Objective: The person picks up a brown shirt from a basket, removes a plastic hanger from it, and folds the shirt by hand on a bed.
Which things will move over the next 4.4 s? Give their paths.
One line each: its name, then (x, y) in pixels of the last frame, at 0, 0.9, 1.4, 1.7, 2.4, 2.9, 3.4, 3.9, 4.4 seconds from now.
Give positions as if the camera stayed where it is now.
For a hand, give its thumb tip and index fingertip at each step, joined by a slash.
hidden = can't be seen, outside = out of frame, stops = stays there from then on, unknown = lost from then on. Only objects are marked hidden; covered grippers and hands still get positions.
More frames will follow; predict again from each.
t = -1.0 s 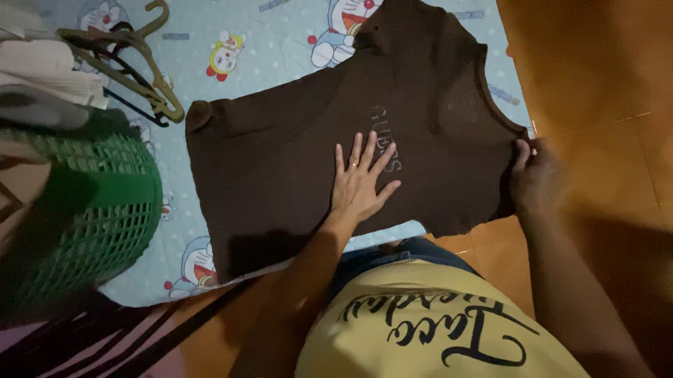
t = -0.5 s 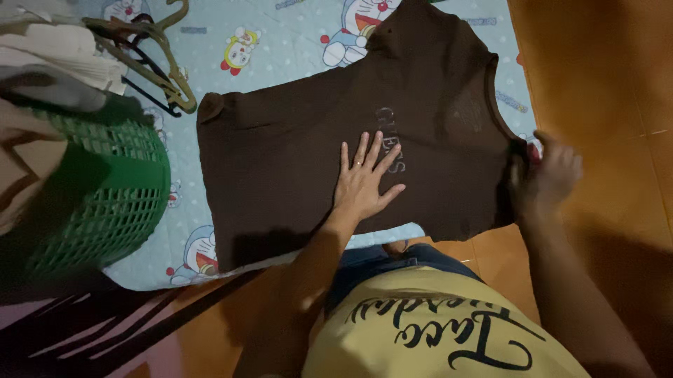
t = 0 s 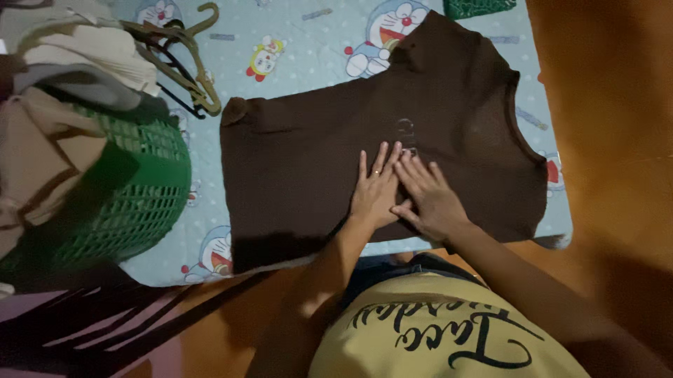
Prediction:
brown GUESS t-shirt: (384, 152) (360, 160) (345, 155) (336, 149) (331, 135) (336, 132) (311, 127) (318, 133) (324, 136)
left hand: (417, 200)/(407, 152) (339, 217)/(322, 174) (251, 179)/(219, 154) (203, 137)/(183, 124) (194, 92)/(188, 86) (165, 86)/(174, 94) (182, 94)/(177, 85) (237, 138)/(219, 114) (292, 137)/(270, 109)
right hand: (391, 209)/(399, 162) (332, 211)/(335, 167) (302, 189)/(299, 145) (310, 133)/(305, 107) (315, 71)/(317, 62) (315, 59)/(326, 57) (301, 75)/(294, 56) (259, 140)/(252, 102) (289, 155)/(279, 117)

